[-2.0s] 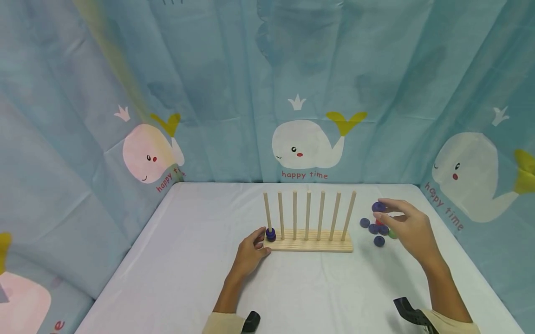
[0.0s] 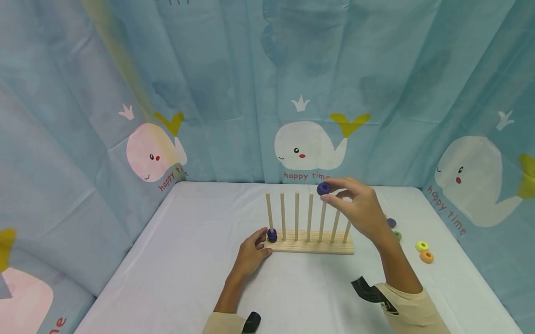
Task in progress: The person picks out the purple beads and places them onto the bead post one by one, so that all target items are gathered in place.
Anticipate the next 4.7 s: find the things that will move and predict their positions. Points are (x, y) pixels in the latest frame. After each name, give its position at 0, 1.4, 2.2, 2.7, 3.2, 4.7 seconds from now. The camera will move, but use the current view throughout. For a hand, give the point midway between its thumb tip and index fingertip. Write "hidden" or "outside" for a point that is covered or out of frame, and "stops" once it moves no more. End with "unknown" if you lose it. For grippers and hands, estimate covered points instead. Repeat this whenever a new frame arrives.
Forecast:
purple bead: (324, 188) (281, 191) (272, 192) (269, 190) (272, 229) (272, 229)
right hand: (320, 193) (277, 193) (268, 193) (264, 192) (264, 193) (333, 200)

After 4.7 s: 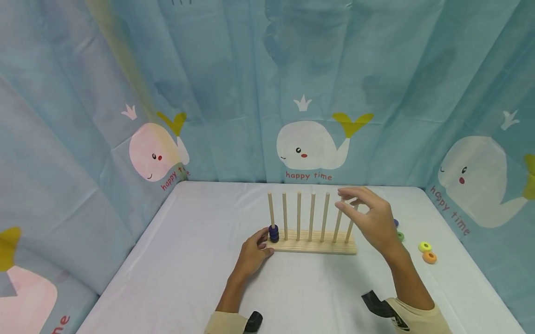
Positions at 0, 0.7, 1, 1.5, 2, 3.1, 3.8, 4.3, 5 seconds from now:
purple bead: (383, 244) (383, 244) (383, 244) (383, 244) (383, 244) (382, 244) (381, 243) (380, 241) (378, 226)
right hand: (335, 200) (368, 211) (375, 215) (379, 222) (380, 228) (379, 242) (377, 245) (375, 243) (375, 225)

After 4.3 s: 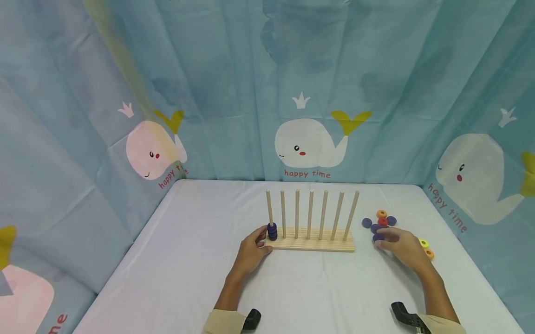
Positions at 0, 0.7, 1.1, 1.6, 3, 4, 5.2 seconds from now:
purple bead: (378, 238) (376, 223) (379, 208) (373, 191) (322, 184) (288, 188) (269, 188)
right hand: (373, 241) (373, 223) (376, 209) (371, 192) (318, 187) (283, 189) (263, 190)

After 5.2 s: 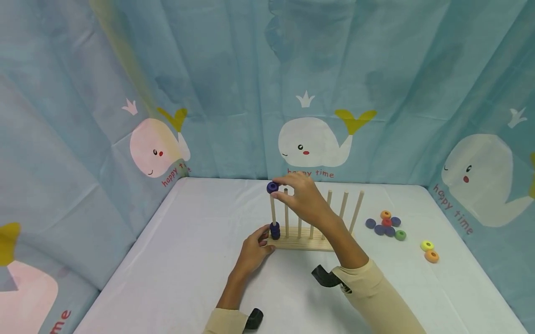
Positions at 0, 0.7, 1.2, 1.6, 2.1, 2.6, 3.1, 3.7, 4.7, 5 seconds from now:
purple bead: (273, 187) (274, 222) stops
right hand: (267, 190) (273, 189) (296, 191) (321, 194) (352, 194) (368, 197) (380, 199) (385, 208) (387, 226) (387, 229)

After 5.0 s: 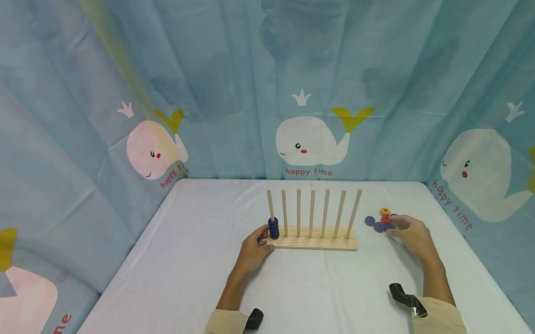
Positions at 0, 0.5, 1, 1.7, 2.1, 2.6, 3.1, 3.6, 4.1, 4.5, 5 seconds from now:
purple bead: (390, 227) (389, 226) (391, 222) (390, 209) (386, 201) (381, 193) (371, 181) (349, 174) (329, 175) (311, 180) (295, 183)
right hand: (386, 227) (385, 229) (388, 223) (387, 208) (385, 202) (379, 194) (367, 183) (345, 176) (323, 178) (306, 183) (289, 186)

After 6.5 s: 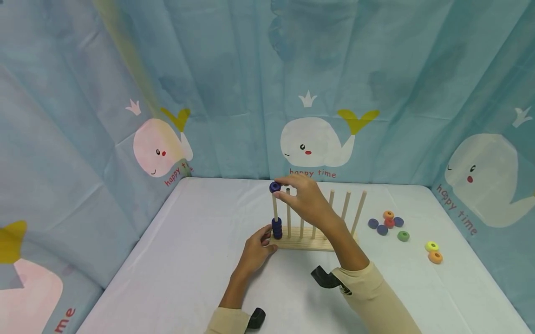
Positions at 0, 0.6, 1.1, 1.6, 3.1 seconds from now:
purple bead: (275, 186) (276, 217) stops
right hand: (269, 190) (271, 190) (288, 187) (320, 187) (384, 191)

